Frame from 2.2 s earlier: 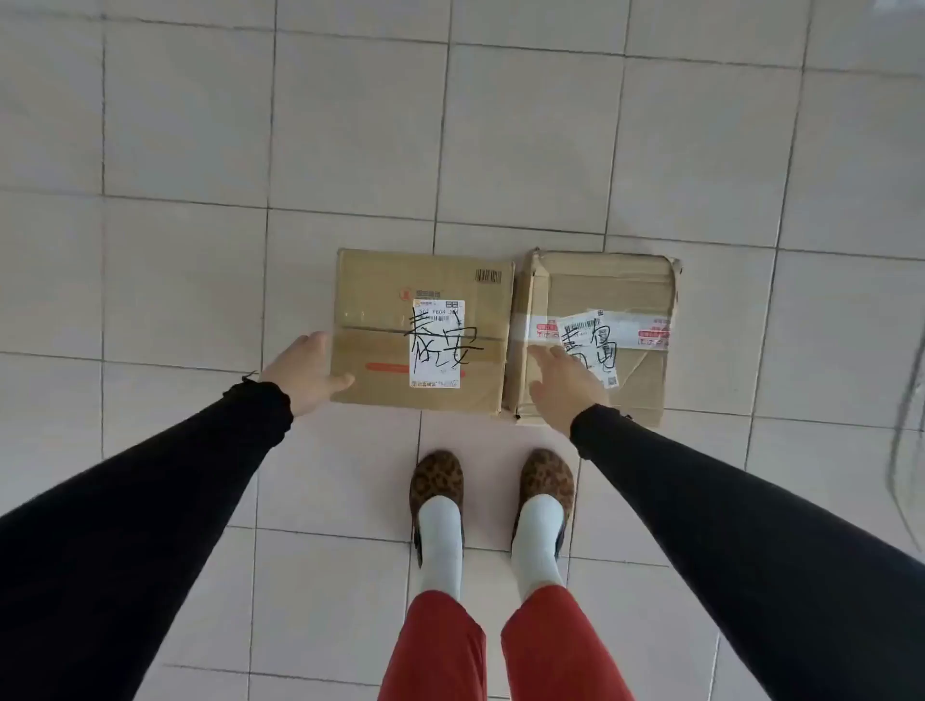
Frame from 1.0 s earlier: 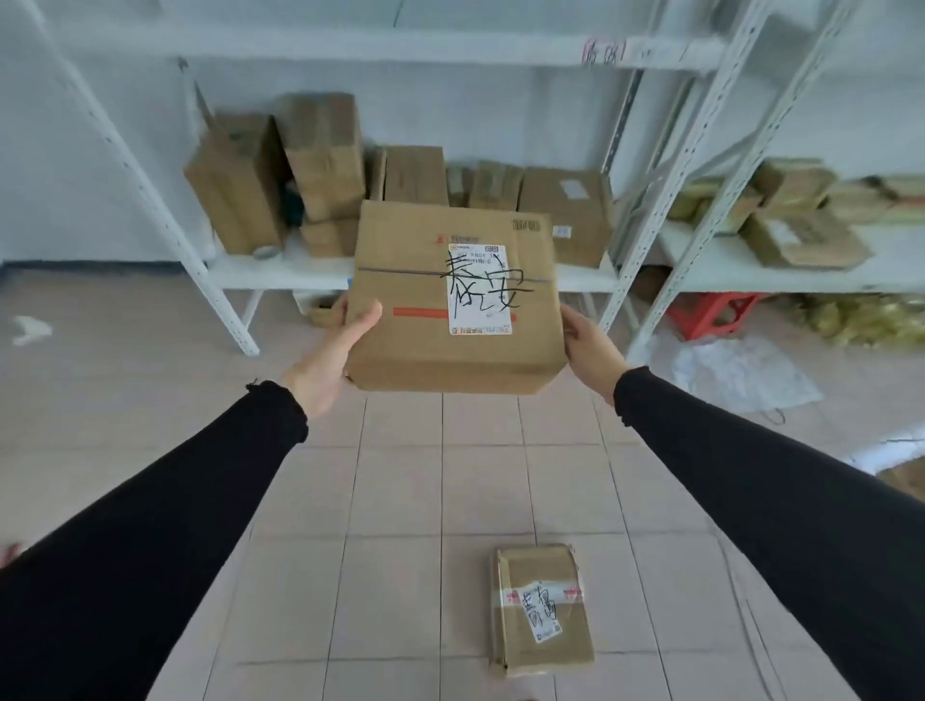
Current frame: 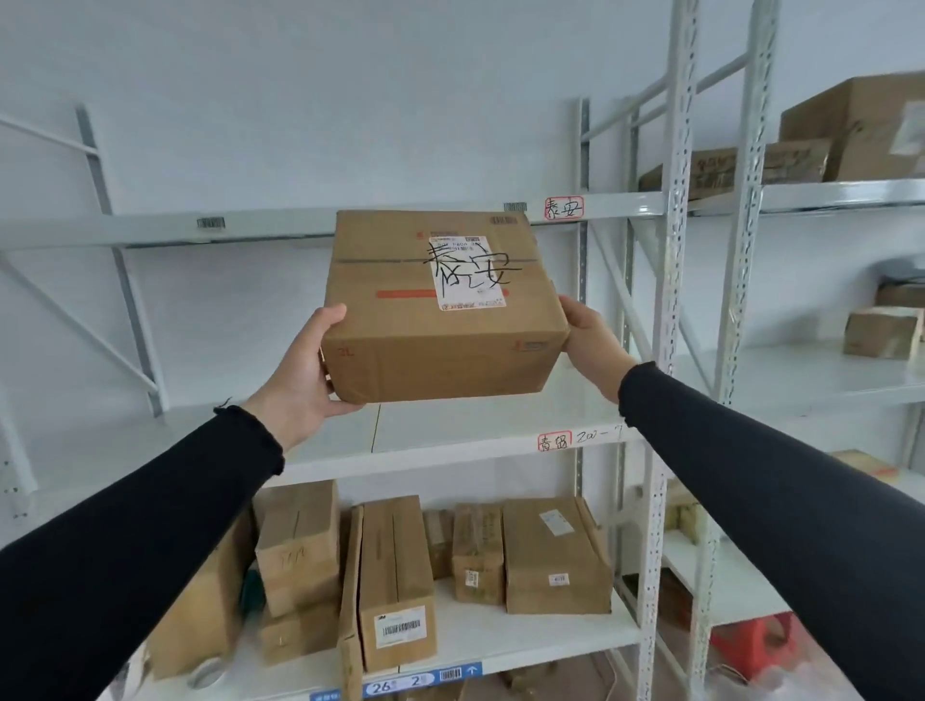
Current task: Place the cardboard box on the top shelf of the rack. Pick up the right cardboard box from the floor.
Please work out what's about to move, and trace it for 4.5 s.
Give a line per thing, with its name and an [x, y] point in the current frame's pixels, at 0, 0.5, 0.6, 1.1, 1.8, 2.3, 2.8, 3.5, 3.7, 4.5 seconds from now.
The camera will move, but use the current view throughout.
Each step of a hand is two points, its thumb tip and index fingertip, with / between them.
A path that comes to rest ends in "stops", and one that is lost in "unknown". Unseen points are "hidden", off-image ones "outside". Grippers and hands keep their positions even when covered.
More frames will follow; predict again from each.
brown cardboard box with orange stripe and white label: [442, 305] [495, 203] [511, 183] [506, 131] [512, 161] [511, 164] [503, 174] stops
left hand: [349, 311]/[364, 321] [419, 200]/[429, 214] [440, 178]/[448, 192] [453, 117]/[457, 136] [472, 155]/[470, 179] [471, 168]/[450, 132] [458, 188]/[447, 153] [452, 189]/[450, 177] [434, 233]/[434, 220] [410, 609]/[408, 577]
right hand: [552, 322]/[529, 304] [599, 221]/[582, 228] [617, 202]/[601, 211] [598, 165]/[588, 172] [572, 175]/[576, 181] [564, 183]/[572, 193] [551, 193]/[563, 192] [560, 180]/[558, 179] [538, 236]/[537, 228] [535, 595]/[532, 571]

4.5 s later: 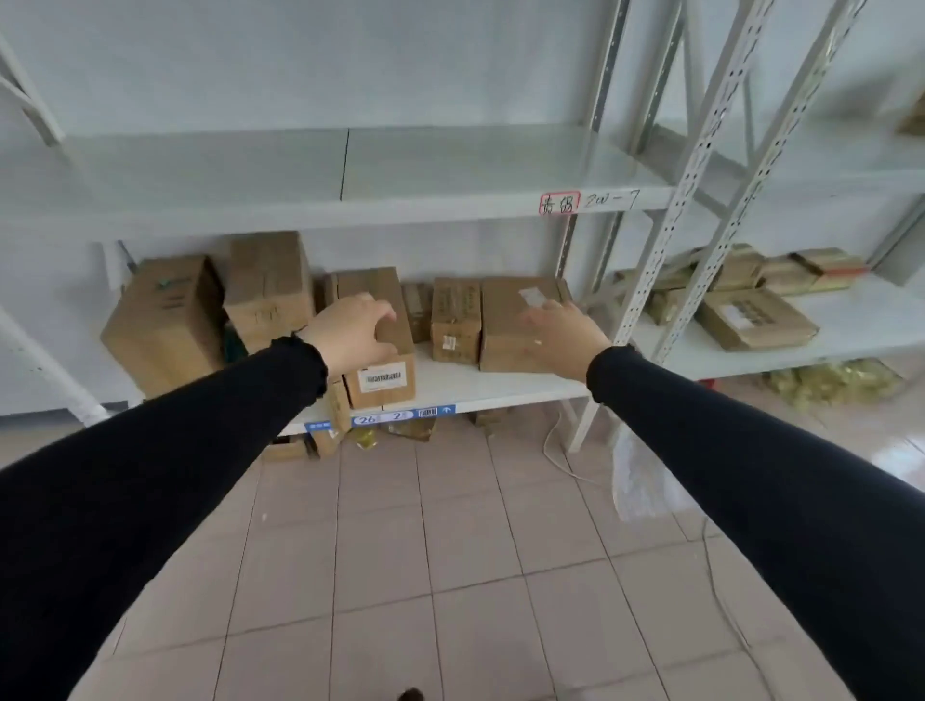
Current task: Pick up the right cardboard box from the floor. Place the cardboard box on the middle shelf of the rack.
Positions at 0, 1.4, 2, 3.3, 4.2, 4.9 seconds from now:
flat cardboard box with red and white tape: hidden outside outside [620, 329] [518, 150] [516, 135]
left hand: [398, 348]/[393, 319] outside outside [587, 423]/[508, 378] [486, 158]/[450, 168] [487, 123]/[457, 151]
right hand: [529, 341]/[526, 321] outside outside [833, 390]/[782, 382] [626, 175]/[614, 178] [595, 143]/[586, 151]

